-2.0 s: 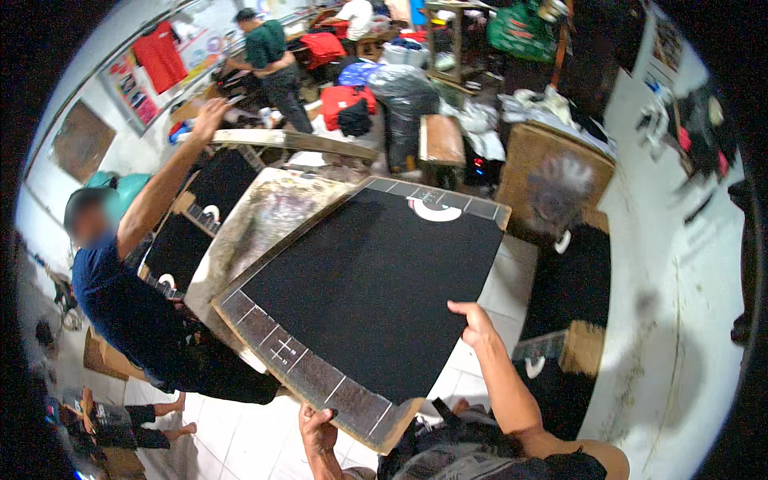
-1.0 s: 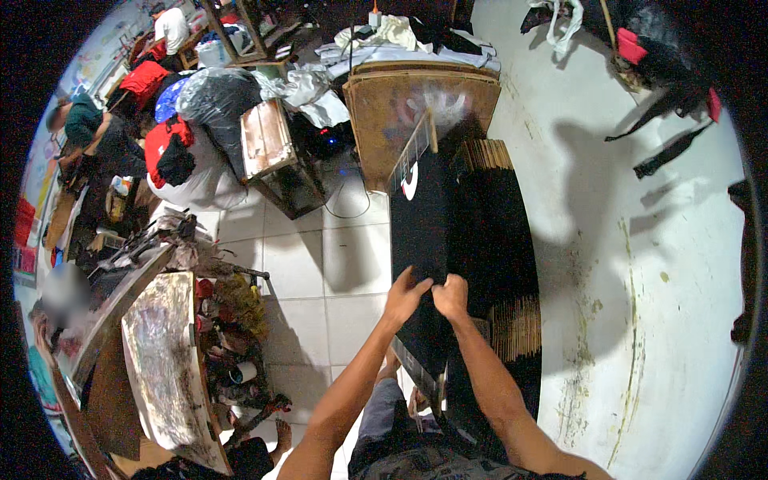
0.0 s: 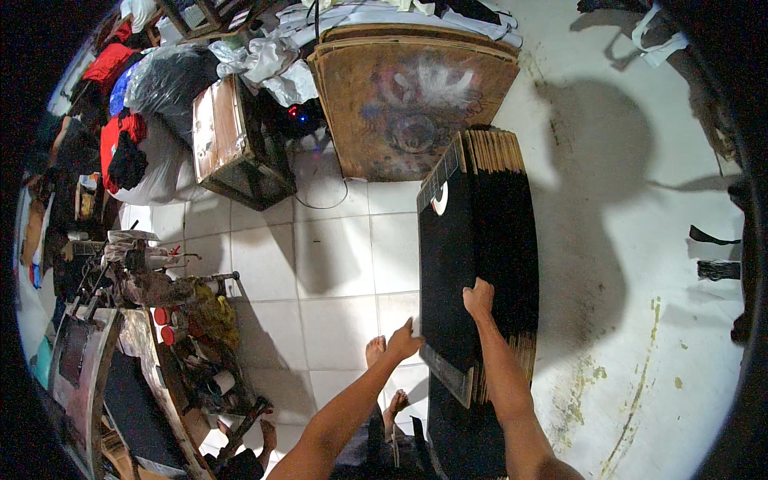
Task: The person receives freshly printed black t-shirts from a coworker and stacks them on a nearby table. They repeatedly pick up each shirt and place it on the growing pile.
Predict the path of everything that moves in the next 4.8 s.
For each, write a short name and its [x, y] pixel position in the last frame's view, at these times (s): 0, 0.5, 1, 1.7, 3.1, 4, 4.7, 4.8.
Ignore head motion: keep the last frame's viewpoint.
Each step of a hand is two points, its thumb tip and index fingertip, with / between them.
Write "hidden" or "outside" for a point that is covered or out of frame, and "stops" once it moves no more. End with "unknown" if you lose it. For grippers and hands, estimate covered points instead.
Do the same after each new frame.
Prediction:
black t-shirt on board: [448, 270] [448, 255] stops
left hand: [421, 339]/[410, 319] [389, 362]/[376, 342] [379, 362]/[366, 343] [372, 369]/[359, 356] [336, 405]/[325, 391] [333, 475]/[330, 467] [341, 474]/[341, 472] [342, 473]/[340, 466]
right hand: [469, 289]/[474, 286] [464, 280]/[469, 278] [465, 281]/[474, 274] [466, 279]/[472, 280] [428, 418]/[430, 413] [415, 433]/[417, 427] stops

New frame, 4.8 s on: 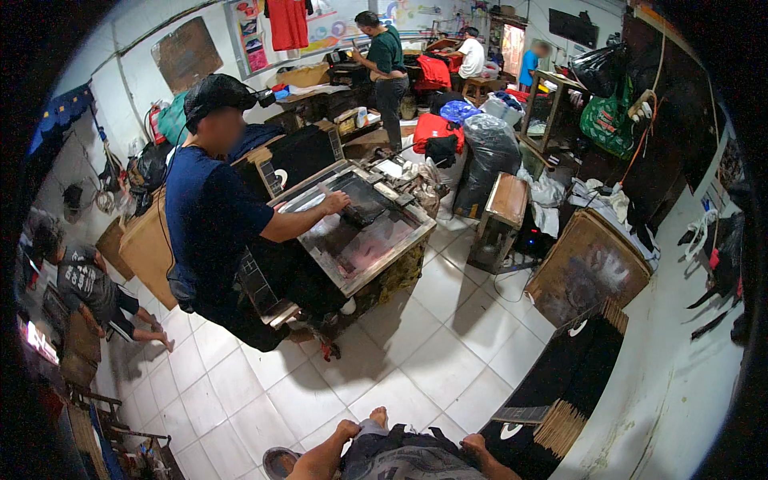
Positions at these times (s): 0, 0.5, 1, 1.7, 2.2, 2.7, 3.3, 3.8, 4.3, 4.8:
black t-shirt on board: [294, 276] [294, 276] [294, 276] [294, 276] [302, 237] [288, 219] [322, 273] [414, 334] [467, 351] [435, 408]
left hand: [355, 437]/[357, 433] [362, 426]/[369, 423] [361, 432]/[362, 430] [357, 430]/[358, 425] [272, 333]/[268, 333] [248, 300]/[251, 304] [275, 348]/[281, 332] [313, 390]/[327, 379] [415, 357]/[420, 351] [428, 426]/[430, 417]
right hand: [461, 446]/[465, 448] [459, 435]/[462, 439] [460, 435]/[465, 438] [454, 435]/[457, 438] [370, 358]/[370, 357] [333, 254]/[333, 253] [409, 318]/[410, 311] [497, 371]/[498, 366] [459, 377]/[460, 385] [405, 441]/[407, 445]

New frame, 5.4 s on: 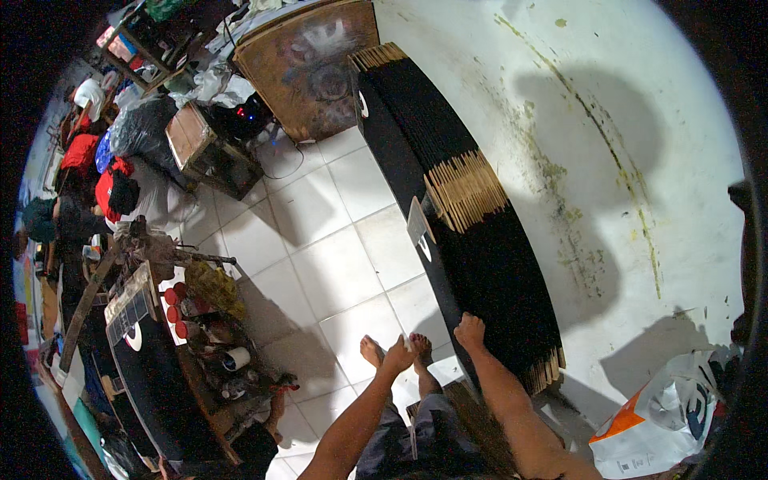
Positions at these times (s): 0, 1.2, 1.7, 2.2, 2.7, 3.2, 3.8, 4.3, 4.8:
black t-shirt on board: [450, 306] [457, 295] [422, 281] stops
left hand: [416, 354]/[403, 337] [374, 394]/[365, 385] [356, 379]/[347, 367] [311, 386]/[312, 380] [309, 375]/[310, 368] [331, 373]/[325, 366] [338, 373]/[336, 367] [336, 383]/[338, 386] [332, 423]/[331, 421]
right hand: [459, 326]/[464, 321] [475, 308]/[482, 307] [446, 345]/[451, 342] [435, 382]/[442, 380] [444, 380]/[449, 379] [424, 274]/[430, 273] [397, 275]/[403, 272] [386, 278]/[388, 274] [412, 295]/[421, 278]

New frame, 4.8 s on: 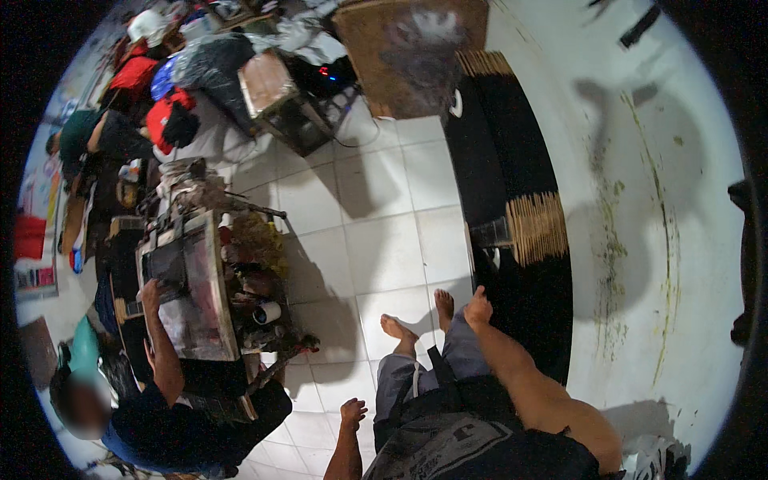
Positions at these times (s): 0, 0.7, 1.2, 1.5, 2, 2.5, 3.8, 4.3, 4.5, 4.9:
black t-shirt on board: [210, 378] [210, 378] [210, 378] [210, 378] [210, 378] [210, 378] [181, 349] [184, 374] [211, 381] [340, 306]
left hand: [360, 400]/[358, 397] [360, 364]/[355, 360] [367, 381]/[363, 377] [358, 383]/[354, 376] [266, 413]/[265, 416] [351, 403]/[350, 401] [236, 421]/[237, 420] [224, 443]/[222, 433] [262, 457]/[252, 438] [329, 419]/[322, 399]
right hand: [470, 305]/[481, 293] [515, 303]/[523, 292] [499, 289]/[503, 279] [480, 288]/[482, 278] [315, 320]/[313, 313] [378, 324]/[385, 321] [226, 354]/[229, 349] [227, 343]/[225, 336] [276, 340]/[272, 328] [417, 249]/[414, 236]

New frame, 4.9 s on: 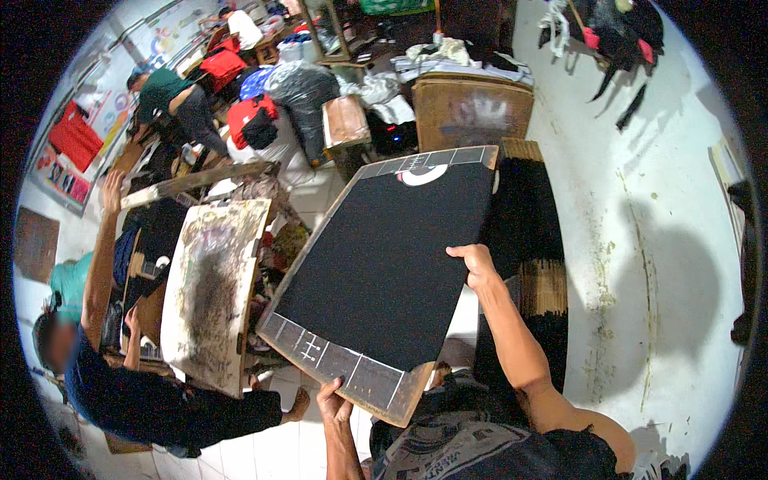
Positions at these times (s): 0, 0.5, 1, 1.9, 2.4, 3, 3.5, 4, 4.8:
black t-shirt on board: [384, 276] [467, 211] [480, 242] [494, 222] [494, 226] [491, 234] stops
left hand: [337, 381]/[335, 365] [449, 230]/[437, 228] [501, 224]/[486, 209] [439, 271]/[425, 267] [429, 273]/[417, 267] [412, 283]/[406, 276] [403, 287]/[395, 282] [407, 284]/[401, 279] [382, 382]/[379, 382]
right hand: [447, 251]/[446, 244] [480, 221]/[486, 224] [500, 243]/[497, 250] [502, 221]/[506, 221] [502, 221]/[508, 220] [512, 284]/[517, 281] [515, 294]/[519, 290] [496, 299]/[502, 298] [483, 363]/[485, 365]

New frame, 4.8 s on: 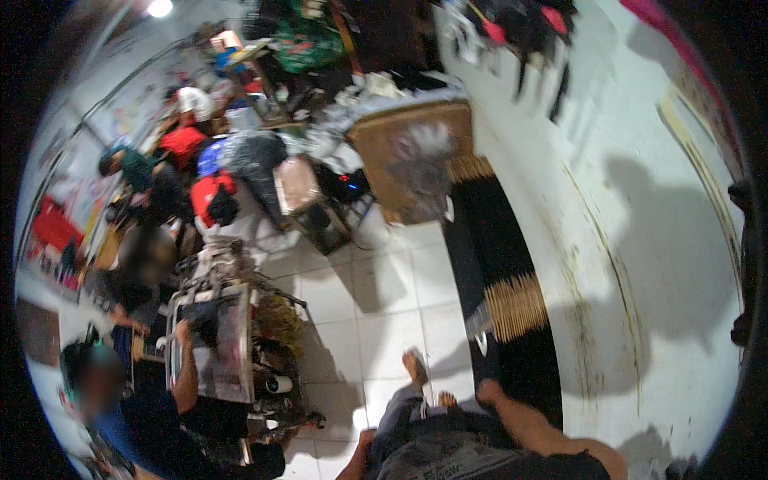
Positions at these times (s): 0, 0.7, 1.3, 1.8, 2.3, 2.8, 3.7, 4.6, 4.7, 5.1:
black t-shirt on board: [216, 418] [216, 418] [216, 418] [216, 418] [216, 418] [216, 418] [216, 418] [216, 418] [196, 390] [190, 392]
left hand: [381, 431]/[378, 432] [364, 432]/[362, 428] [374, 452]/[375, 446] [370, 438]/[372, 433] [380, 455]/[381, 459] [372, 446]/[373, 447] [370, 454]/[371, 450] [272, 435]/[272, 432] [246, 424]/[242, 424] [265, 422]/[263, 413]
right hand: [480, 392]/[484, 393] [423, 369]/[426, 369] [456, 382]/[459, 380] [443, 385]/[445, 382] [440, 384]/[446, 386] [438, 386]/[442, 384] [429, 386]/[432, 385] [416, 387]/[422, 391] [406, 385]/[410, 389] [323, 399]/[323, 398]

